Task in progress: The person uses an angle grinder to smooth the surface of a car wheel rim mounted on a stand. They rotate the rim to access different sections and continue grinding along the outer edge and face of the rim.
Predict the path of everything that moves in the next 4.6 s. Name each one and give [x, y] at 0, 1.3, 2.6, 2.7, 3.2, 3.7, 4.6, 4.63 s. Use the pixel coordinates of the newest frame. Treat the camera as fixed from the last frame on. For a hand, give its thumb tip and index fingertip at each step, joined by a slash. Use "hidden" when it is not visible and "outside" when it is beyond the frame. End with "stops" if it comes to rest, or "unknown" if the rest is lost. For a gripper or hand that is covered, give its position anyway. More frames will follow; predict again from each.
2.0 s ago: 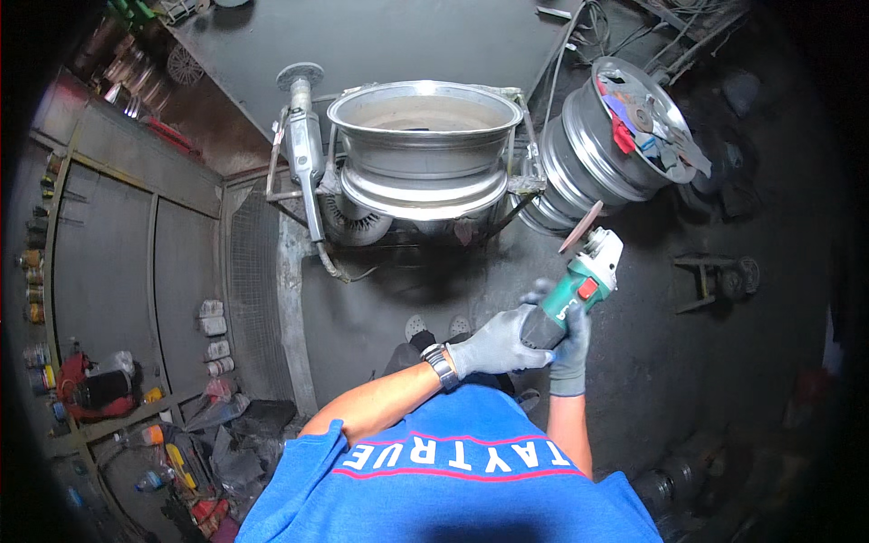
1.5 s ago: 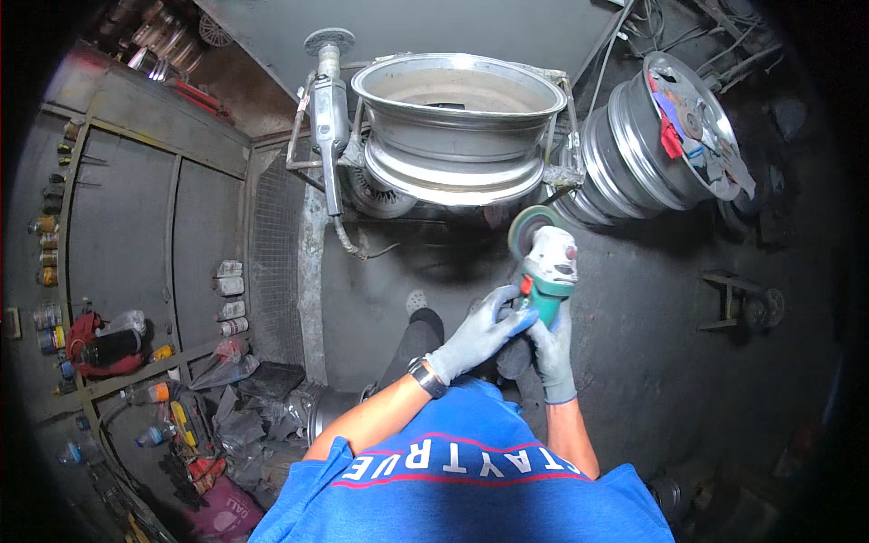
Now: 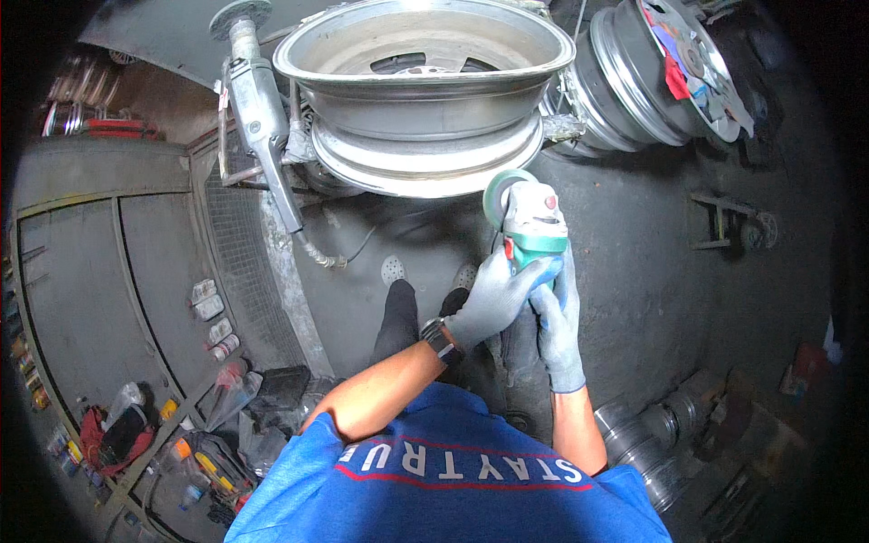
green and silver angle grinder: [535, 243] [457, 262] [491, 240] [508, 231] [452, 248] [495, 233] [503, 244] [514, 235]
left hand: [542, 264]/[547, 240] [468, 283]/[482, 265] [503, 266]/[513, 248] [515, 253]/[523, 235] [460, 277]/[474, 255] [498, 260]/[517, 244] [502, 268]/[518, 252] [512, 264]/[527, 249]
right hand: [531, 284]/[554, 233] [473, 317]/[498, 243] [504, 297]/[527, 229] [521, 283]/[540, 222] [458, 305]/[493, 234] [500, 288]/[527, 230] [503, 294]/[534, 234] [512, 288]/[541, 231]

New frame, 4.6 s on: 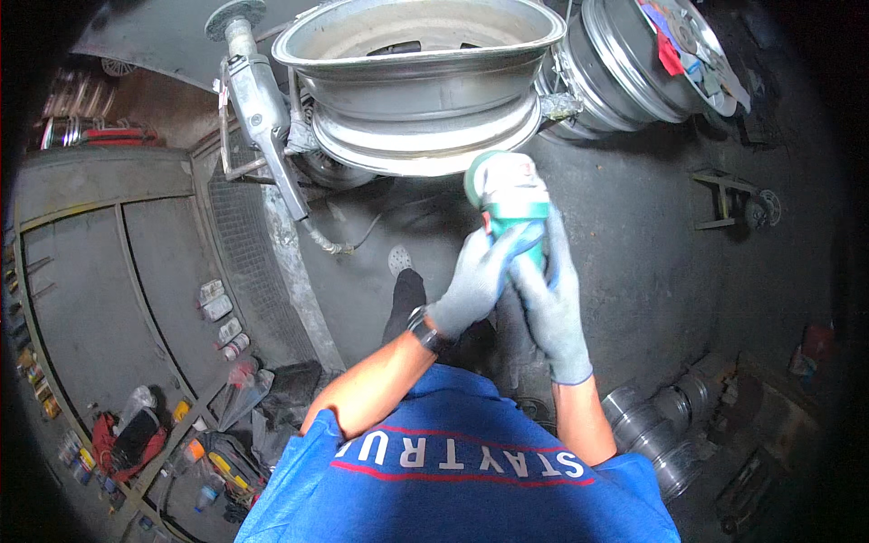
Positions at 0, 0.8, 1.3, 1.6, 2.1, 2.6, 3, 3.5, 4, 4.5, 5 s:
green and silver angle grinder: [517, 209] [481, 238] [456, 248] [503, 236] [457, 244] [485, 237] [532, 214] [435, 233] [492, 222] [533, 214] [490, 263]
left hand: [517, 237]/[532, 223] [487, 260]/[497, 238] [473, 269]/[477, 240] [511, 260]/[515, 236] [476, 264]/[478, 239] [499, 262]/[504, 239] [539, 242]/[545, 225] [443, 258]/[452, 235] [493, 245]/[508, 227] [537, 238]/[547, 221] [495, 289]/[501, 252]
right hand: [519, 260]/[544, 204] [477, 288]/[514, 222] [468, 294]/[496, 225] [502, 280]/[533, 217] [473, 293]/[501, 219] [492, 285]/[521, 216] [525, 261]/[547, 209] [438, 288]/[472, 211] [481, 274]/[516, 211] [522, 266]/[550, 209] [468, 297]/[508, 244]

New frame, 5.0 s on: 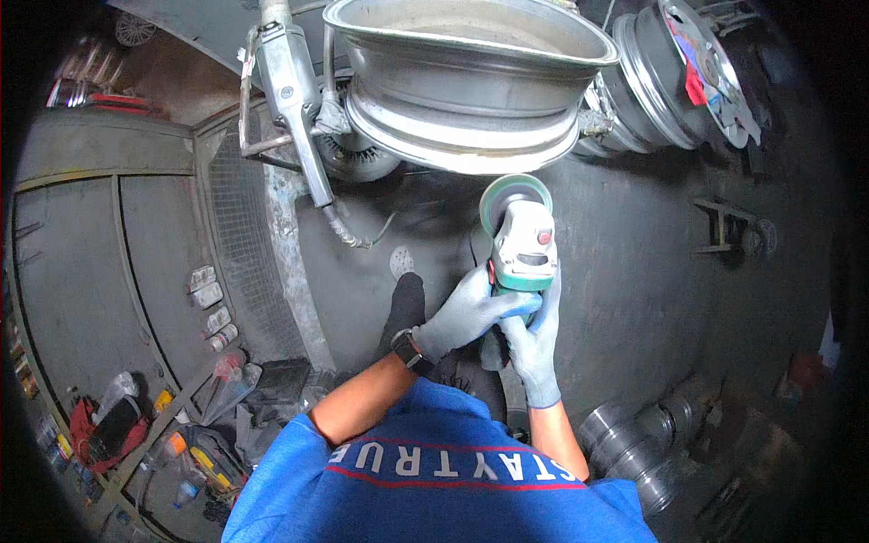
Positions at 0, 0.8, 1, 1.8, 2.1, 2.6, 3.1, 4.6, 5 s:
green and silver angle grinder: [523, 270] [518, 253] [548, 244] [490, 247] [513, 248] [499, 247] [474, 243] [528, 247] [499, 249]
left hand: [528, 297]/[532, 260] [523, 275]/[528, 248] [549, 268]/[551, 242] [498, 270]/[503, 237] [515, 276]/[518, 242] [501, 275]/[509, 244] [476, 269]/[486, 240] [525, 273]/[530, 239] [502, 272]/[506, 240]
right hand: [499, 303]/[541, 252] [502, 293]/[545, 235] [526, 283]/[558, 235] [477, 291]/[516, 228] [488, 290]/[535, 237] [479, 292]/[526, 237] [459, 289]/[506, 229] [500, 287]/[546, 233] [483, 293]/[533, 230]

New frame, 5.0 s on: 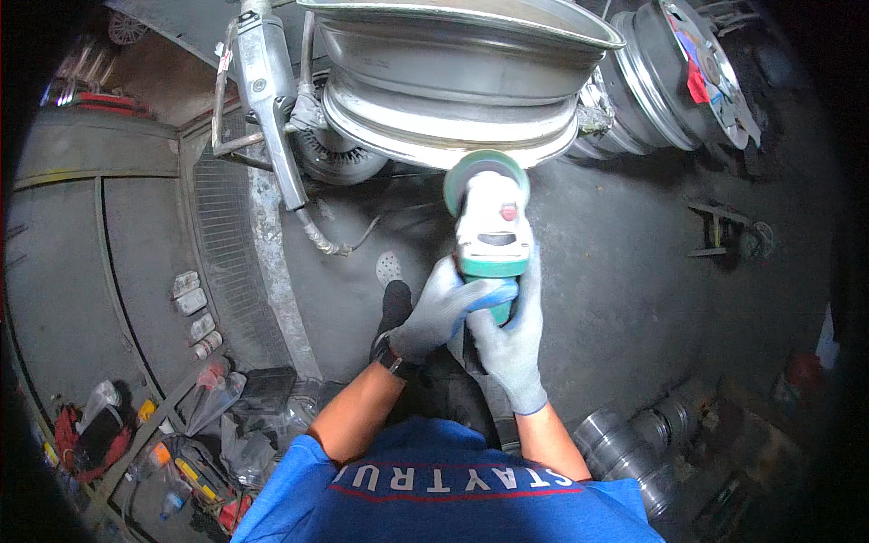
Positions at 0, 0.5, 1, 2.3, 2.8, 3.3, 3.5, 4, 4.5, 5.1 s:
green and silver angle grinder: [493, 258] [474, 259] [446, 257] [470, 259] [524, 253] [550, 243] [497, 262] [522, 256] [564, 242] [535, 254]
left hand: [497, 284]/[501, 247] [485, 282]/[492, 248] [459, 281]/[464, 244] [486, 288]/[477, 242] [537, 281]/[530, 249] [556, 272]/[549, 243] [518, 284]/[508, 244] [537, 280]/[527, 245] [568, 267]/[562, 238] [548, 278]/[541, 244]
right hand: [474, 307]/[532, 237] [464, 307]/[524, 237] [441, 305]/[503, 233] [482, 309]/[526, 232] [518, 292]/[557, 231] [535, 288]/[570, 226] [508, 304]/[546, 231] [523, 297]/[557, 231] [547, 280]/[573, 226] [528, 291]/[558, 231]

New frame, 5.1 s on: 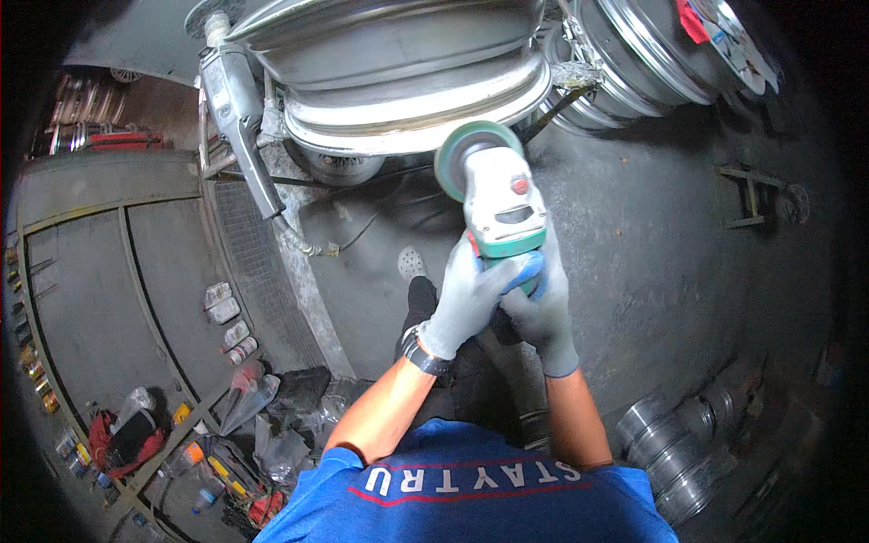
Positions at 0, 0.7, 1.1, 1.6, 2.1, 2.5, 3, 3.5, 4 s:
green and silver angle grinder: [509, 233] [540, 224] [463, 244] [482, 237] [424, 243] [521, 217] [501, 235] [415, 249] [520, 217]
left hand: [526, 260]/[517, 221] [544, 254]/[539, 216] [475, 264]/[474, 225] [499, 260]/[501, 222] [442, 269]/[451, 229] [522, 257]/[532, 223] [502, 269]/[512, 230] [425, 274]/[440, 236] [521, 251]/[529, 222]
right hand: [506, 276]/[535, 204] [518, 270]/[554, 207] [463, 292]/[507, 207] [479, 287]/[519, 204] [430, 294]/[471, 206] [492, 277]/[531, 212] [472, 285]/[518, 217] [410, 300]/[465, 220] [491, 273]/[529, 211]

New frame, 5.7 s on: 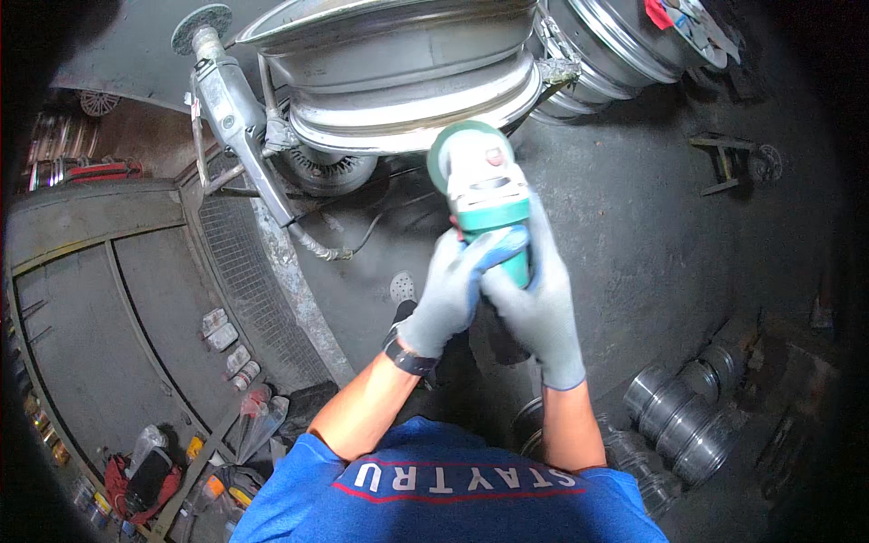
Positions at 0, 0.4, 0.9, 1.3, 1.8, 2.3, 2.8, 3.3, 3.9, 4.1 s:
green and silver angle grinder: [492, 210] [523, 191] [459, 204] [547, 164] [429, 213] [556, 180] [448, 220] [544, 186] [493, 220] [541, 193]
left hand: [503, 238]/[514, 211] [533, 216]/[545, 197] [477, 246]/[494, 216] [565, 190]/[571, 184] [444, 237]/[460, 210] [564, 206]/[564, 190] [468, 246]/[461, 210] [547, 219]/[547, 196] [506, 245]/[509, 214] [545, 229]/[543, 203]
right hand: [493, 267]/[531, 189] [514, 245]/[544, 175] [467, 270]/[509, 182] [546, 217]/[563, 167] [440, 275]/[484, 185] [550, 234]/[574, 167] [473, 270]/[500, 179] [522, 241]/[554, 181] [486, 265]/[526, 194] [519, 245]/[547, 191]

